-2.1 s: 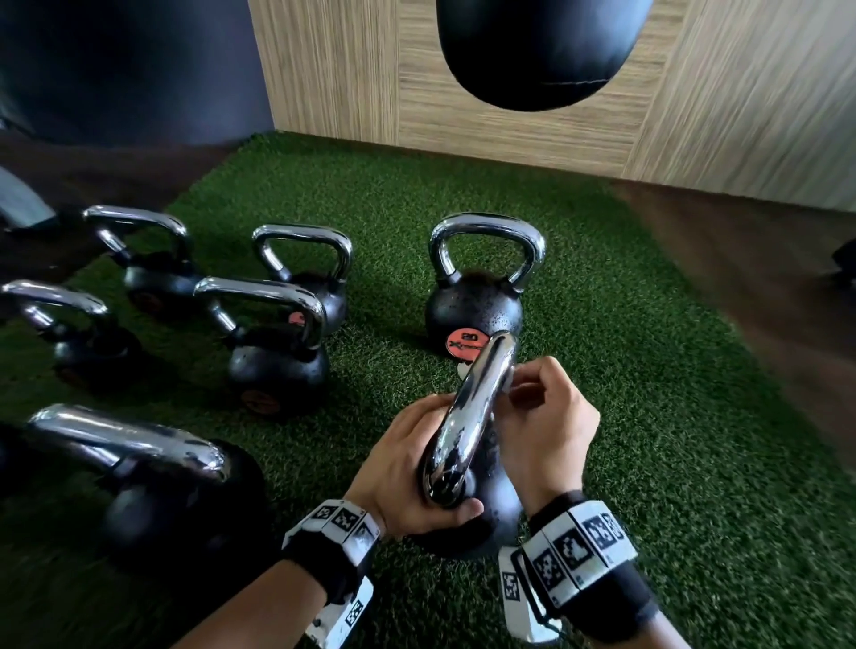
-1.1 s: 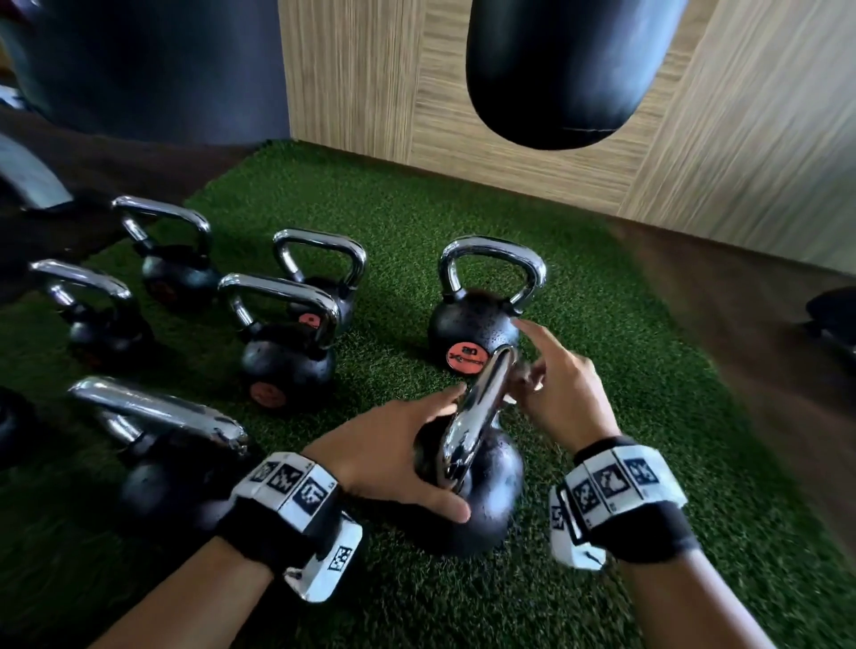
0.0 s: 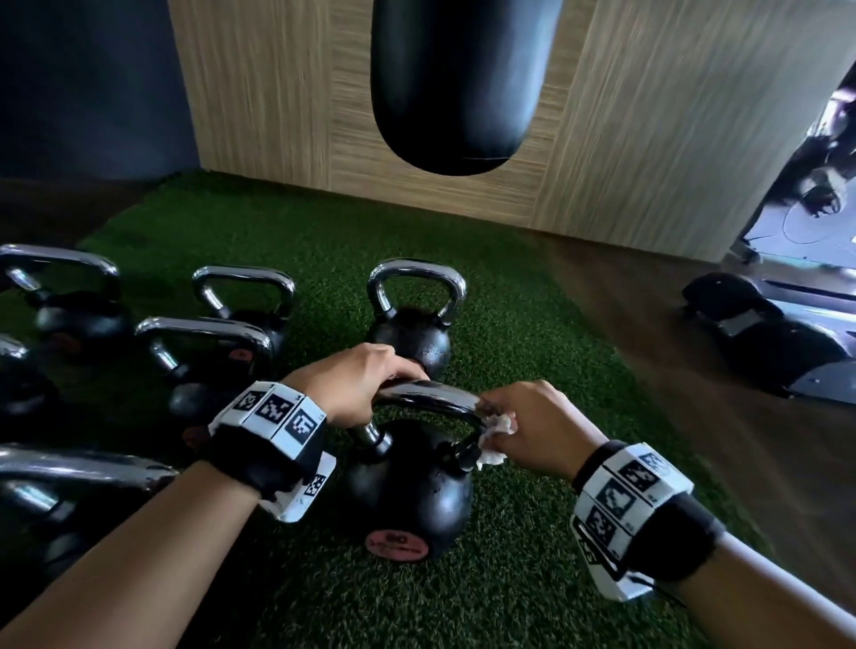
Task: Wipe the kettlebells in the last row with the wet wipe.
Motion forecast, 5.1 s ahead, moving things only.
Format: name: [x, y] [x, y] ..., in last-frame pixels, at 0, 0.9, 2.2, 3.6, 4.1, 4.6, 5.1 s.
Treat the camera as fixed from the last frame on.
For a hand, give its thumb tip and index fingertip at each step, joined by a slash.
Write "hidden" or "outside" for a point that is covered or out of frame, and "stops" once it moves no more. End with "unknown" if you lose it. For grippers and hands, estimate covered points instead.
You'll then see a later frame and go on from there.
black kettlebell with chrome handle: [412, 475] [422, 435] hidden hidden hidden hidden hidden
black kettlebell with chrome handle: [412, 328] [412, 328] [420, 333] [424, 330] [423, 330] [452, 297] [452, 297]
white wet wipe: [494, 436] [491, 262] [425, 265] [469, 312] [459, 335] [455, 263] [410, 238]
left hand: [367, 409]/[431, 374] [391, 311]/[397, 311] [444, 360]/[431, 307] [446, 360]/[433, 304] [441, 346]/[435, 309] [444, 243]/[445, 260] [405, 229]/[407, 220]
right hand: [482, 438]/[474, 426] [483, 268]/[487, 241] [415, 251]/[414, 257] [463, 310]/[468, 296] [456, 332]/[459, 323] [459, 261]/[470, 253] [467, 264]/[489, 241]

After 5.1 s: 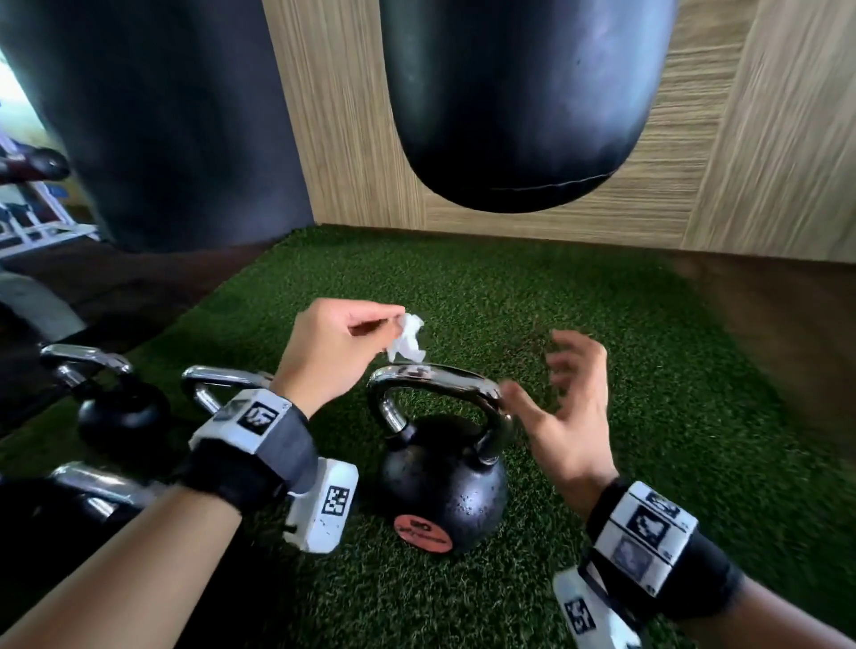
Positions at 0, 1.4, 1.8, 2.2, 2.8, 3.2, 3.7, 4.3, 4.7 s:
white wet wipe: [407, 337] [381, 442] [403, 426] [423, 394] [454, 345] [443, 353] [410, 415] [406, 504] [387, 443]
left hand: [396, 324]/[402, 309] [378, 432]/[380, 419] [404, 411]/[405, 401] [428, 402]/[447, 407] [440, 362]/[444, 350] [442, 361]/[442, 342] [405, 418]/[417, 411] [405, 486]/[417, 479] [382, 436]/[391, 423]
right hand: [500, 385]/[550, 337] [457, 465]/[477, 436] [456, 510]/[473, 463] [476, 444]/[462, 422] [456, 425]/[463, 418] [456, 427]/[461, 421] [456, 428]/[463, 421] [458, 429]/[458, 424] [492, 401]/[498, 371]

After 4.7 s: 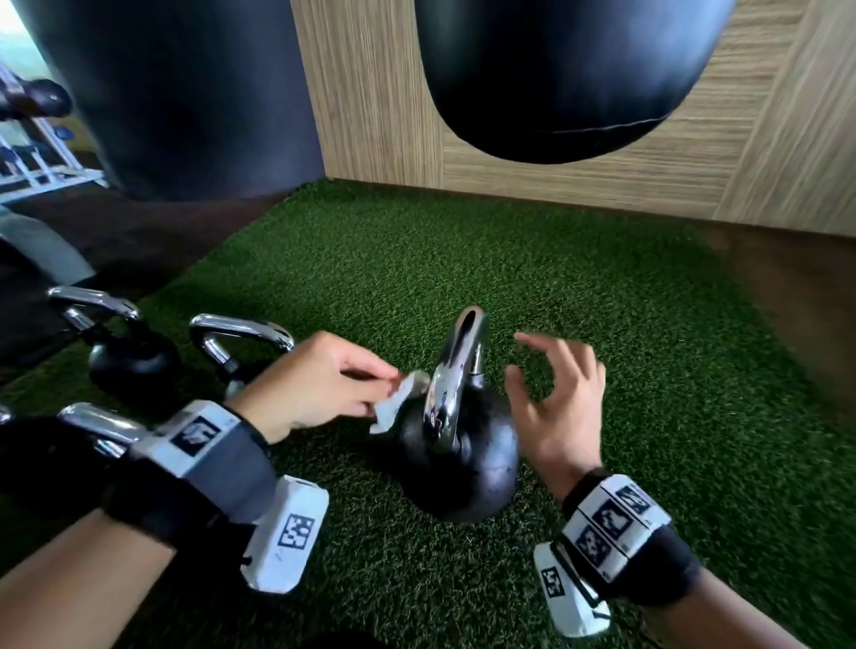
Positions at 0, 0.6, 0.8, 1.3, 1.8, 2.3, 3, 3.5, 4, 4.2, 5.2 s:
white wet wipe: [399, 400] [453, 335] [491, 344] [481, 368] [487, 336] [466, 393] [465, 459] [469, 436] [431, 368] [437, 363] [483, 340]
left hand: [394, 393]/[404, 380] [445, 326]/[447, 302] [406, 323]/[438, 297] [475, 493]/[461, 411] [469, 492]/[449, 404] [471, 494]/[460, 419] [465, 495]/[452, 425] [468, 494]/[466, 412] [463, 492]/[446, 407] [462, 490]/[442, 395] [465, 494]/[441, 385]
right hand: [510, 363]/[519, 332] [455, 349]/[463, 317] [490, 341]/[499, 321] [479, 363]/[484, 367] [491, 329]/[489, 313] [469, 402]/[465, 375] [466, 461]/[463, 440] [461, 429]/[447, 430] [457, 388]/[436, 377] [449, 391]/[445, 370] [474, 332]/[484, 337]

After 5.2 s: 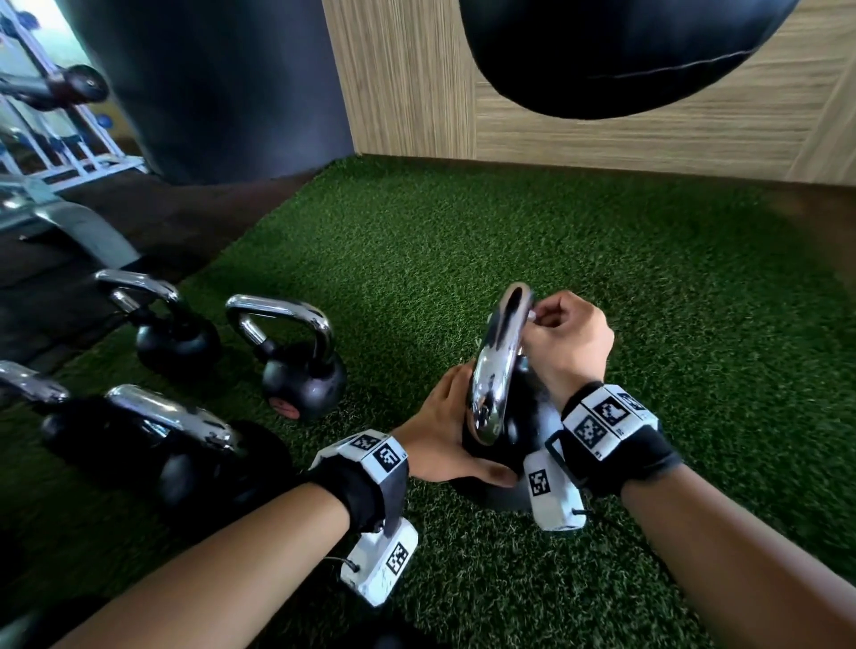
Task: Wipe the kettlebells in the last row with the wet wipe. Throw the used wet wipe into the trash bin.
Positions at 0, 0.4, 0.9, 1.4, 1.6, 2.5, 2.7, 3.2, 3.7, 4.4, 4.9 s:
white wet wipe: [530, 318] [529, 329] [528, 343] [574, 406] [565, 400] hidden hidden hidden hidden hidden hidden
left hand: [511, 483]/[482, 367] [473, 494]/[489, 390] [507, 416]/[485, 354] [435, 369]/[461, 324] [430, 350]/[462, 322] unknown
right hand: [520, 310]/[531, 315] [509, 336]/[525, 335] [529, 303]/[507, 299] [575, 354]/[581, 358] [567, 367]/[575, 368] unknown

